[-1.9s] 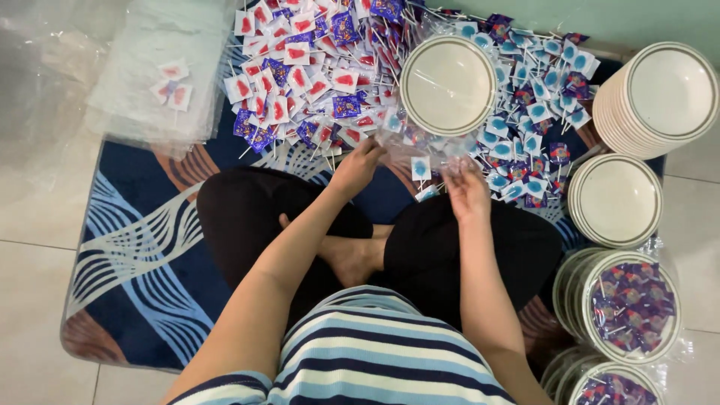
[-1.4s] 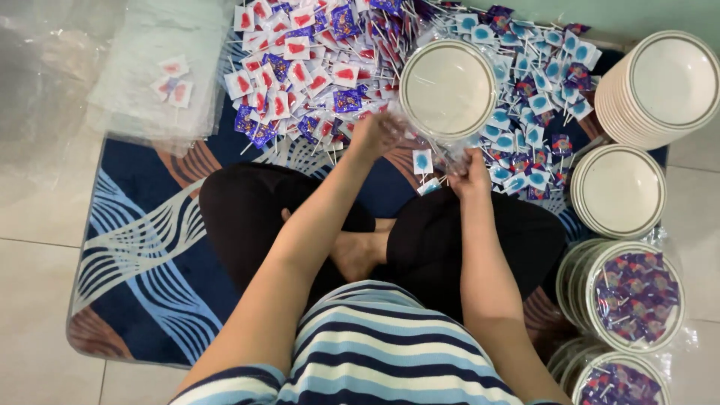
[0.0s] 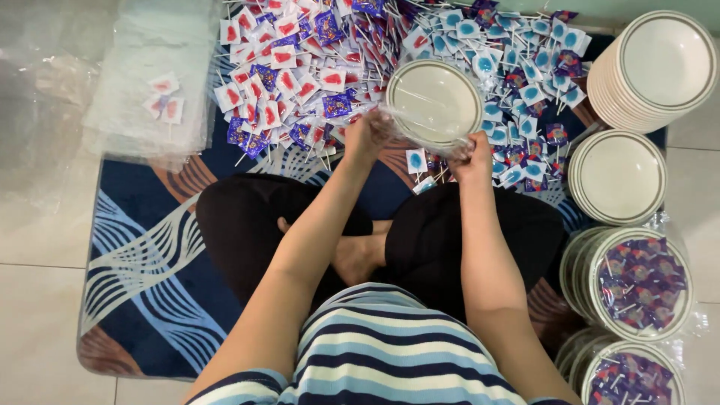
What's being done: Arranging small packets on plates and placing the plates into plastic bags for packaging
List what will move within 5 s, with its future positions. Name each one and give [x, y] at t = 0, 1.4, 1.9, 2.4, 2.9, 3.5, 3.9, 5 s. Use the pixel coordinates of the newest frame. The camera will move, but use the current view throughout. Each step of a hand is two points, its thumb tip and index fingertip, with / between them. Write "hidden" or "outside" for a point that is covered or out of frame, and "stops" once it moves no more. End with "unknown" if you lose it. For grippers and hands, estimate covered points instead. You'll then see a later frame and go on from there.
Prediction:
cream plate with dark rim lines: [434, 104] [424, 105] [426, 98] [427, 113] [416, 118] [377, 171] [373, 153] [371, 147]
clear plastic bag: [431, 109] [425, 113] [425, 109] [426, 116] [416, 117] [377, 171] [373, 152] [371, 142]
left hand: [380, 113]/[378, 117] [388, 105]/[391, 114] [380, 132]/[380, 118] [382, 116]/[383, 124] [372, 114]/[362, 117] [333, 161]/[329, 167] [327, 147]/[326, 152] [346, 172]/[338, 172]
right hand: [468, 132]/[474, 145] [473, 114]/[470, 132] [480, 127]/[484, 131] [470, 122]/[465, 128] [459, 124]/[473, 127] [420, 173]/[419, 173] [414, 154]/[414, 151] [420, 184]/[419, 182]

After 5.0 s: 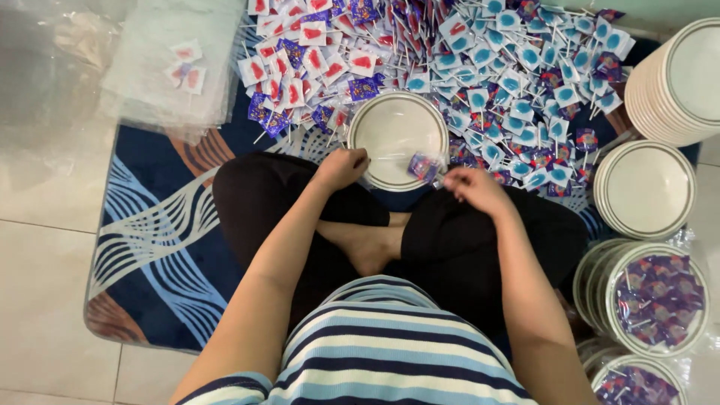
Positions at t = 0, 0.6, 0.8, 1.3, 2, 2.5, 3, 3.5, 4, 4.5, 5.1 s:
purple lollipop packet: [424, 169] [379, 134] [379, 134] [379, 134] [379, 134] [368, 118] [371, 117] [371, 117] [371, 117] [381, 120] [389, 126]
purple lollipop packet: hidden hidden hidden [476, 124] [411, 165] [397, 137] [400, 131] [393, 142] [377, 136] stops
left hand: [368, 163]/[360, 162] [371, 163]/[359, 161] [372, 162]/[360, 161] [371, 162]/[359, 162] [370, 163]/[360, 162] [371, 163]/[359, 162] [370, 163]/[359, 162] [371, 163]/[360, 162] [372, 164]/[360, 162] [368, 142]/[367, 122] [376, 172]/[360, 162]
right hand: [446, 183]/[444, 181] [417, 163]/[414, 159] [477, 147]/[472, 142] [476, 127]/[477, 123] [429, 183]/[429, 177] [405, 179]/[399, 163] [376, 171]/[381, 164] [377, 170]/[390, 163] [380, 170]/[373, 149] [493, 165]/[492, 156] [473, 149]/[479, 147]

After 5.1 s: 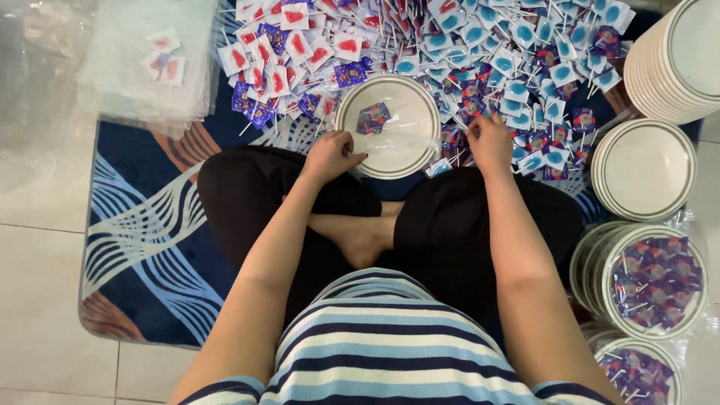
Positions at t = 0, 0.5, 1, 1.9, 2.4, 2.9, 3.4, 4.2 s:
purple and blue lollipop packet: hidden [457, 137] [451, 144] [379, 149] [373, 129] stops
purple lollipop packet: hidden hidden hidden hidden hidden hidden [411, 169] [371, 138]
right hand: [466, 133]/[471, 130] [449, 146]/[465, 124] [458, 146]/[476, 117] [382, 159]/[387, 149] [446, 146]/[439, 142] [491, 126]/[493, 127] [433, 173]/[431, 182] [369, 162]/[376, 154]

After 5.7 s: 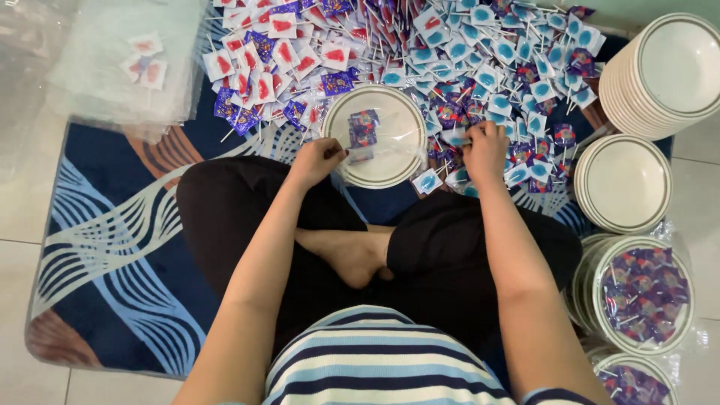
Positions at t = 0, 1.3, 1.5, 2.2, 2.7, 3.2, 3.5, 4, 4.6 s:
purple lollipop packet: [459, 138] [368, 163] stops
purple lollipop packet: hidden hidden hidden [461, 153] [389, 156] [381, 132] [381, 124] stops
purple lollipop packet: hidden hidden hidden hidden hidden hidden [471, 171] [472, 170] [434, 164]
right hand: [464, 146]/[469, 139] [363, 188]/[360, 171] [380, 185]/[371, 175] [450, 154]/[452, 150] [393, 172]/[395, 165] [381, 174]/[387, 155] [397, 170]/[395, 161] [468, 185]/[482, 167] [437, 166]/[443, 171]

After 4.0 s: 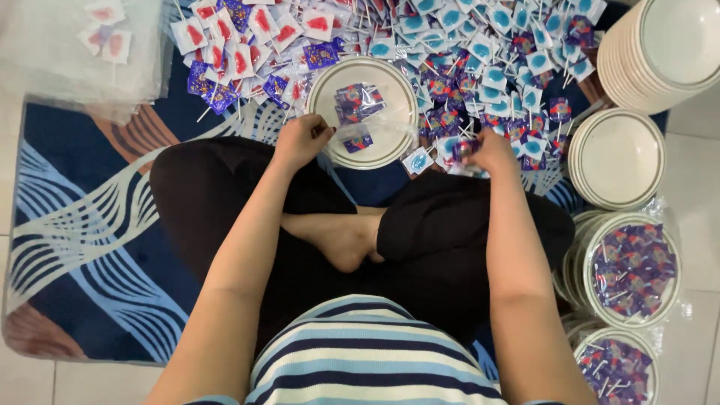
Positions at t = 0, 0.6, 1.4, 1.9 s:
purple lollipop packet: [465, 150] [426, 144] [381, 113] [380, 111]
right hand: [461, 164]/[475, 146] [429, 147]/[436, 152] [362, 158]/[369, 135] [505, 141]/[491, 137]

